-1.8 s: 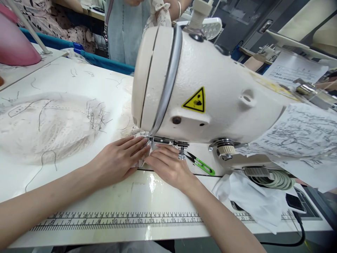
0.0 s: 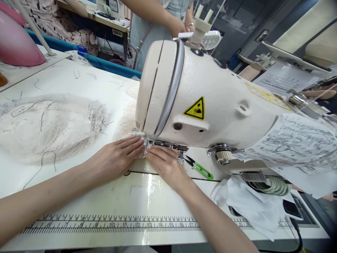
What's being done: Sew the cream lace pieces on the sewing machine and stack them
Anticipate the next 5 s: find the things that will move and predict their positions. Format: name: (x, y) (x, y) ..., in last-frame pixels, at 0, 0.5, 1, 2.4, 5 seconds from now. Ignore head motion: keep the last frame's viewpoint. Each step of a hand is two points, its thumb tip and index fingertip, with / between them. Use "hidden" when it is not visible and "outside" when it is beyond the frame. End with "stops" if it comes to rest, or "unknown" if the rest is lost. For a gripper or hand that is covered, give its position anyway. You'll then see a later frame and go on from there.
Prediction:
cream lace piece: (134, 136) (133, 133) (134, 133) (133, 131) (129, 128)
right hand: (151, 155)/(144, 157) (153, 152)/(147, 152) (153, 149)/(147, 147) (150, 156)/(149, 148) (159, 149)/(156, 148)

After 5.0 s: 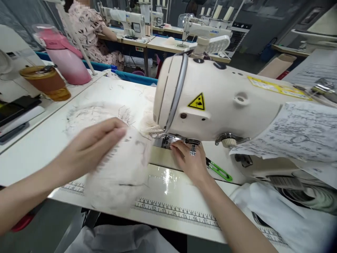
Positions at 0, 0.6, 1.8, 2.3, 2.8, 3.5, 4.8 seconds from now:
cream lace piece: hidden (152, 168) (154, 164) (151, 155) (156, 150) (156, 146) (155, 146)
right hand: (174, 145)/(171, 145) (175, 151)/(166, 145) (176, 151)/(169, 142) (175, 156)/(167, 163) (165, 164)/(166, 165) (167, 160)/(163, 162) (165, 157)/(158, 159)

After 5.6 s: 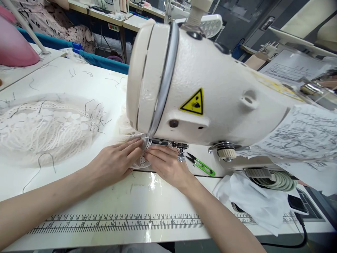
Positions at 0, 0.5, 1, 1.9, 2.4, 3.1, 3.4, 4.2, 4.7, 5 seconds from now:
cream lace piece: (138, 148) (138, 146) (138, 143) (136, 141) (135, 140) (134, 138) (135, 137) (135, 138) (134, 135) (132, 135)
left hand: (129, 157)/(142, 151) (137, 159)/(148, 147) (140, 159)/(150, 147) (132, 153)/(148, 148) (132, 154)/(147, 149) (139, 158)/(150, 147) (141, 159)/(149, 147) (138, 158)/(148, 148) (134, 152)/(145, 145) (133, 154)/(147, 148)
right hand: (150, 157)/(144, 159) (155, 153)/(149, 152) (158, 150)/(151, 150) (151, 154)/(146, 157) (150, 155)/(143, 159) (153, 153)/(148, 154) (155, 152)/(150, 151) (157, 151)/(151, 149) (150, 154)/(143, 156) (150, 155)/(143, 157)

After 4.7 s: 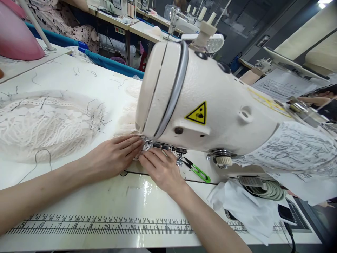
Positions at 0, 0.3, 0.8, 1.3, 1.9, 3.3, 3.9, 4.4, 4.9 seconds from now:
cream lace piece: (134, 137) (132, 136) (131, 134) (132, 134) (133, 132) (131, 132) (130, 130) (129, 128) (130, 126)
left hand: (133, 154)/(143, 148) (132, 156)/(146, 150) (135, 156)/(145, 149) (138, 158)/(147, 149) (140, 156)/(147, 147) (139, 158)/(145, 149) (140, 157)/(144, 149) stops
right hand: (148, 157)/(141, 159) (148, 157)/(141, 159) (151, 155)/(144, 158) (153, 154)/(146, 153) (152, 150)/(148, 150) (147, 158)/(147, 149) (147, 159)/(147, 148) (150, 157)/(151, 151) (155, 153)/(156, 152)

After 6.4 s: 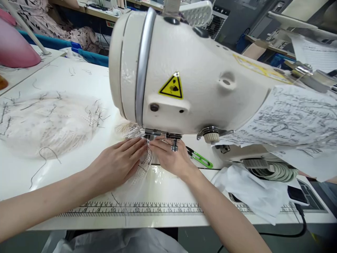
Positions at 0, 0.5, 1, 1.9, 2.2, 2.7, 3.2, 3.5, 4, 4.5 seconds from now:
cream lace piece: (131, 167) (133, 157) (132, 157) (133, 146) (135, 144) (136, 142) (135, 142) (135, 141) (135, 140) (135, 138)
left hand: (141, 160)/(150, 146) (140, 151)/(148, 141) (140, 151)/(147, 140) unknown
right hand: (160, 147)/(149, 147) (158, 148)/(147, 142) (160, 149)/(148, 142) (151, 155)/(145, 155) (150, 154)/(144, 151) (150, 151)/(144, 154) (146, 152)/(142, 156) (149, 152)/(144, 155) (152, 149)/(146, 149) (147, 150)/(142, 152)

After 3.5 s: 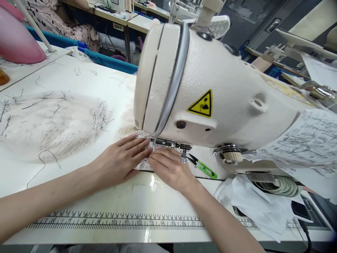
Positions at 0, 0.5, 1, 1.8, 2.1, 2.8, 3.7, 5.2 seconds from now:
cream lace piece: (140, 148) (141, 146) (139, 145) (139, 141) (138, 140) (140, 141) (140, 139) (140, 145)
left hand: (141, 165)/(152, 150) (143, 161)/(153, 148) (136, 157)/(150, 151) (137, 156)/(147, 147) (140, 157)/(146, 146) (141, 157)/(146, 146) (139, 153)/(146, 153) (138, 156)/(131, 163)
right hand: (154, 159)/(148, 163) (157, 157)/(151, 156) (152, 158)/(146, 160) (150, 156)/(145, 160) (152, 156)/(147, 159) (157, 153)/(152, 153) (157, 151)/(152, 151) (147, 167)/(148, 163)

